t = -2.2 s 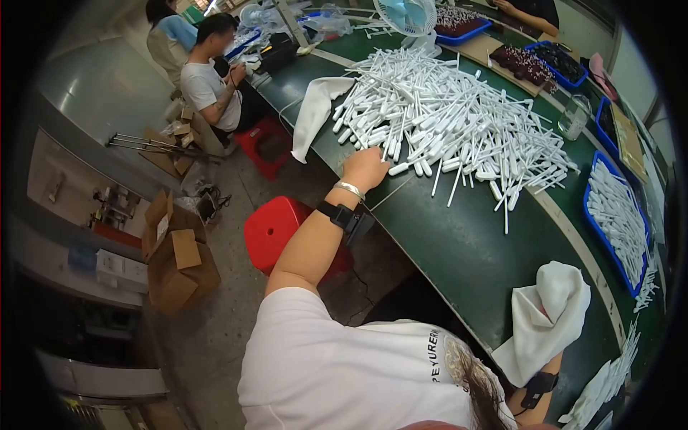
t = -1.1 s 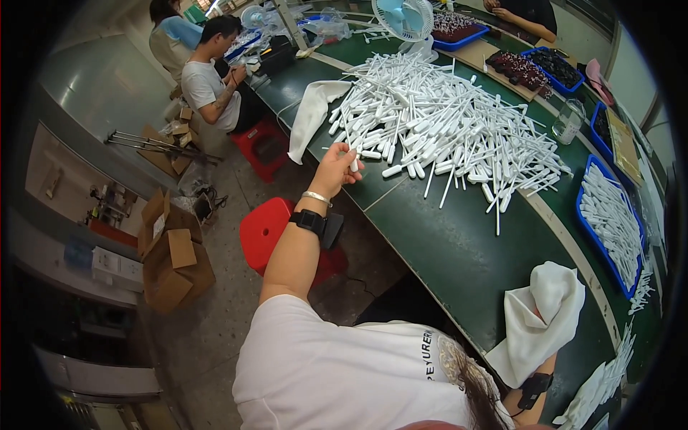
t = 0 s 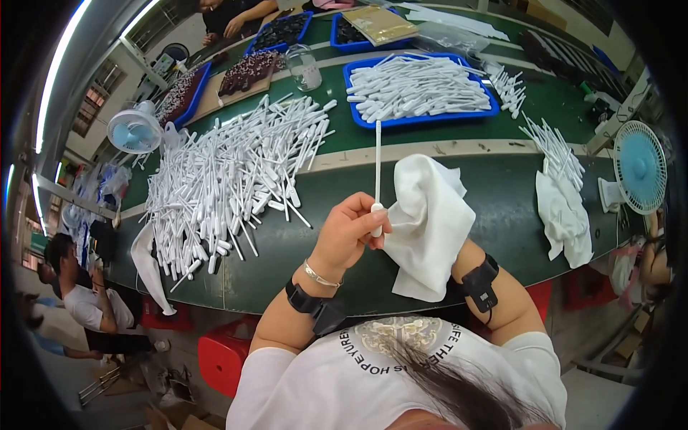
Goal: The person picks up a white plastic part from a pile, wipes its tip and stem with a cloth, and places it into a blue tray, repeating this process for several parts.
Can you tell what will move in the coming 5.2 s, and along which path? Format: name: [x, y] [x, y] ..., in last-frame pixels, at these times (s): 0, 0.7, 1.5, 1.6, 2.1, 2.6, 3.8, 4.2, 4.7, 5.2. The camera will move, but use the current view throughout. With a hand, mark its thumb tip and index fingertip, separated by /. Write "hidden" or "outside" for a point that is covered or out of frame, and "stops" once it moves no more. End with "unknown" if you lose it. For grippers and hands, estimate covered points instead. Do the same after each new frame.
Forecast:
white wiping cloth: [429, 223] [428, 222] [417, 228] [416, 230] [417, 228] [434, 221] [432, 209] [427, 212] [423, 223] [409, 251]
white plastic stemmed part: [377, 178] [389, 196] [379, 179] [395, 187] [417, 194] [429, 204] [393, 225] [388, 202] [386, 201] [375, 215]
left hand: [379, 214]/[376, 214] [390, 229]/[386, 230] [378, 214]/[377, 208] [396, 228]/[396, 224] [398, 227]/[398, 215] [402, 230]/[397, 230] [378, 238]/[379, 250] [375, 220]/[382, 236] [375, 202]/[371, 203] [371, 219]/[378, 227]
right hand: [406, 209]/[407, 190] [411, 203]/[404, 188] [399, 216]/[386, 211] [391, 225]/[383, 218] [399, 220]/[394, 207] [450, 192]/[437, 183] [431, 187]/[428, 175] [423, 184]/[418, 169] [416, 203]/[409, 184] [386, 232]/[378, 223]

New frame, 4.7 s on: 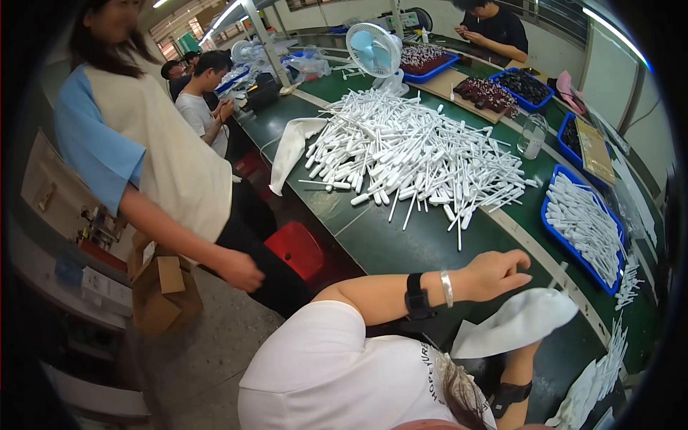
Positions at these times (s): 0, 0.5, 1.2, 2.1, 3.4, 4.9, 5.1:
white wiping cloth: [520, 321] [501, 329] [495, 334] [490, 339] [507, 327] [500, 326] [522, 326]
white plastic stemmed part: [527, 285] [511, 287] [504, 295] [498, 302] [489, 300] hidden hidden
left hand: [522, 279]/[516, 277] [513, 287]/[509, 296] [505, 287]/[504, 291] [496, 305]/[496, 308] [469, 289]/[466, 291] [593, 205]/[592, 199] [526, 263]/[532, 255]
right hand: [531, 304]/[536, 288] [502, 304]/[502, 293] [489, 310]/[491, 300] [493, 318]/[488, 313] [507, 314]/[519, 301] [510, 304]/[506, 308] [541, 303]/[535, 294]

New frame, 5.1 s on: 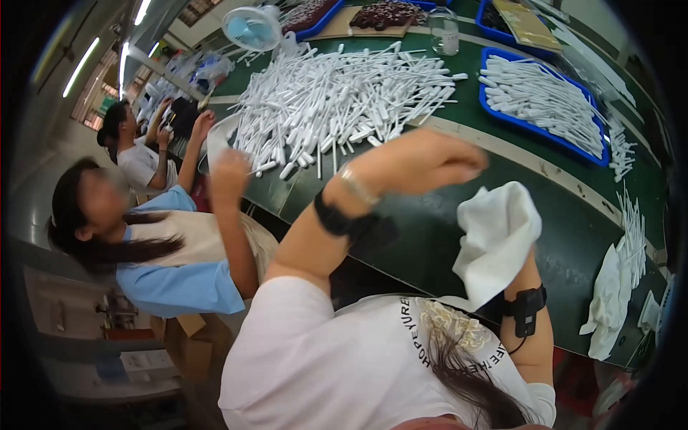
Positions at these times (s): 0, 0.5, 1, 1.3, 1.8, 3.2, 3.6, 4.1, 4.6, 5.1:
white wiping cloth: [497, 236] [497, 237] [502, 235] [503, 232] [498, 234] [473, 230] [482, 237] [480, 233] [493, 230] [471, 232]
white plastic stemmed part: hidden hidden hidden [346, 164] [346, 176] [484, 188] [495, 203] [497, 208] [474, 210] [496, 207]
left hand: [462, 166]/[469, 154] [320, 144]/[325, 138] [322, 139]/[337, 131] [324, 147]/[339, 138] [322, 153]/[336, 146] [465, 219]/[468, 218] [463, 230]/[467, 220] [457, 219]/[462, 210] [456, 216]/[456, 209] [463, 209]/[467, 213]
right hand: [508, 203]/[497, 195] [506, 197]/[506, 192] [526, 192]/[511, 188] [526, 194]/[510, 187] [520, 195]/[504, 187] [466, 206]/[467, 194] [470, 218]/[470, 205] [470, 213]/[473, 191] [515, 204]/[508, 191] [455, 222]/[458, 197]

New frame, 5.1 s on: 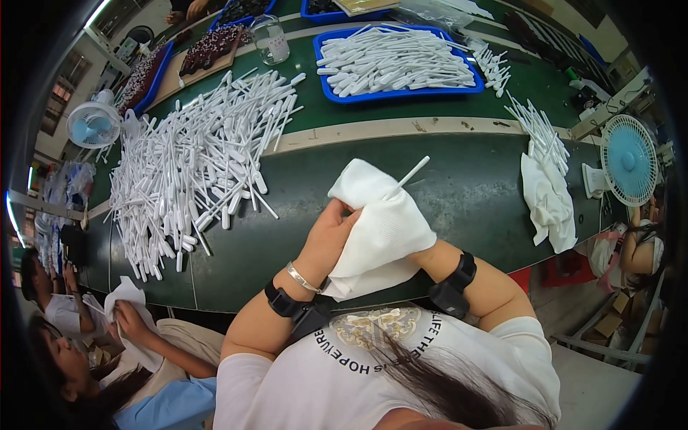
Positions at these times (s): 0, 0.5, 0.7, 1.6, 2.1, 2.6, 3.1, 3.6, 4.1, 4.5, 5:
white wiping cloth: [380, 228] [386, 236] [387, 234] [378, 235] [379, 233] [399, 209] [392, 227] [381, 210] [378, 213] [388, 218] [390, 218]
white plastic stemmed part: [393, 189] [322, 196] [317, 195] [315, 197] [326, 201] [377, 224] [391, 189] [357, 23] hidden hidden hidden
left hand: [361, 208]/[367, 208] [297, 184]/[303, 188] [284, 180]/[292, 185] [284, 184]/[289, 192] [305, 193]/[307, 197] [381, 238]/[388, 233] [394, 170]/[400, 164] [343, 30]/[342, 30] [313, 22]/[314, 22] [243, 174]/[247, 172] [240, 204]/[229, 202]
right hand: [359, 227]/[350, 201] [376, 241]/[365, 214] [376, 234]/[366, 207] [369, 229]/[358, 209] [372, 219]/[362, 203] [406, 173]/[395, 168] [380, 184]/[370, 181] [367, 196]/[361, 192] [368, 187]/[360, 187] [382, 172]/[368, 176] [385, 176]/[371, 172]

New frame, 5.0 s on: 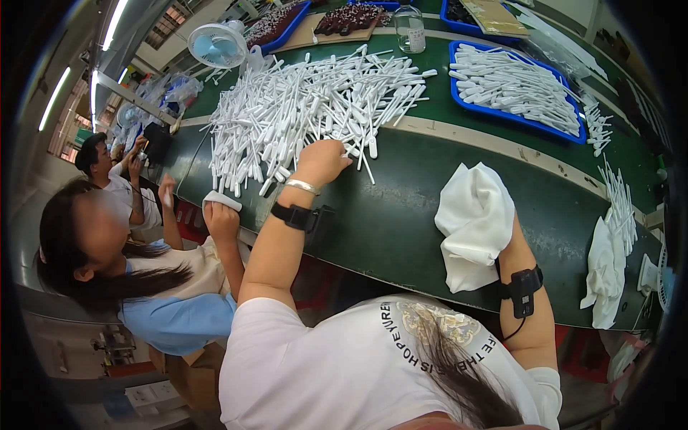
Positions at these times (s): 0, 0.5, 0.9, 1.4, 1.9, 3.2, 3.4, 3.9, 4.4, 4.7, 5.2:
white wiping cloth: [474, 224] [482, 221] [469, 216] [467, 217] [460, 222] [460, 220] [457, 216] [459, 216] [460, 218] [462, 216] [467, 215]
white plastic stemmed part: [345, 153] [394, 175] [451, 165] [453, 172] [518, 154] [599, 201] stops
white plastic stemmed part: hidden hidden hidden hidden hidden hidden hidden [379, 123] [376, 128] [417, 150] [451, 167]
left hand: [345, 161]/[335, 156] [382, 202]/[384, 205] [441, 192]/[442, 198] [441, 197]/[441, 201] [502, 173]/[498, 177] [548, 159]/[545, 162] [404, 128]/[400, 134] [371, 147]/[358, 148] [376, 150]/[364, 151] [421, 175]/[421, 181] [446, 194]/[449, 203]
right hand: [483, 184]/[472, 177] [496, 186]/[487, 173] [486, 189]/[466, 173] [472, 197]/[461, 182] [470, 180]/[459, 173] [481, 178]/[465, 169] [482, 180]/[466, 173] [483, 182]/[468, 174] [483, 183]/[469, 175] [484, 182]/[470, 175] [490, 184]/[471, 176]

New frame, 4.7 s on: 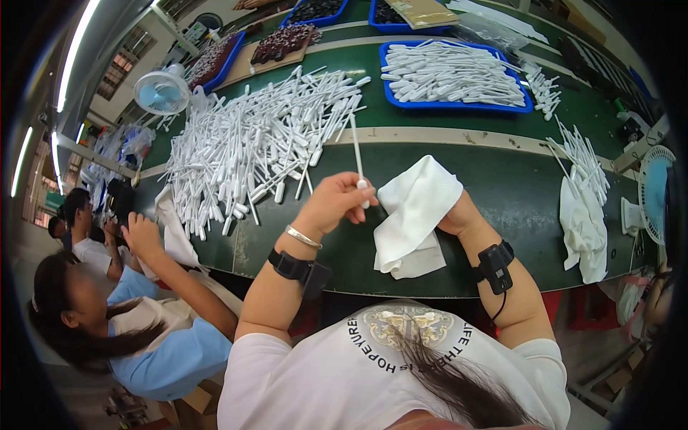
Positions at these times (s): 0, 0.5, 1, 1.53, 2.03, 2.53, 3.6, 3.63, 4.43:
white wiping cloth: [416, 215] [421, 213] [418, 214] [419, 231] [452, 217] [419, 224] [403, 243] [406, 244] [437, 232]
white plastic stemmed part: [358, 161] [395, 170] [417, 181] [432, 200] [422, 207] [429, 195] [390, 198] [389, 196] [405, 203]
left hand: [367, 185]/[368, 191] [396, 198]/[400, 205] [405, 214]/[406, 211] [400, 214]/[400, 212] [402, 216]/[405, 222] [410, 211]/[415, 213] [376, 180]/[382, 188] [380, 184]/[385, 190] [375, 204]/[375, 204]
right hand: [431, 176]/[416, 173] [437, 177]/[417, 174] [409, 209]/[409, 191] [407, 211]/[406, 199] [473, 186]/[470, 174] [408, 219]/[409, 194] [400, 224]/[394, 210] [401, 225]/[395, 210] [448, 194]/[437, 190]

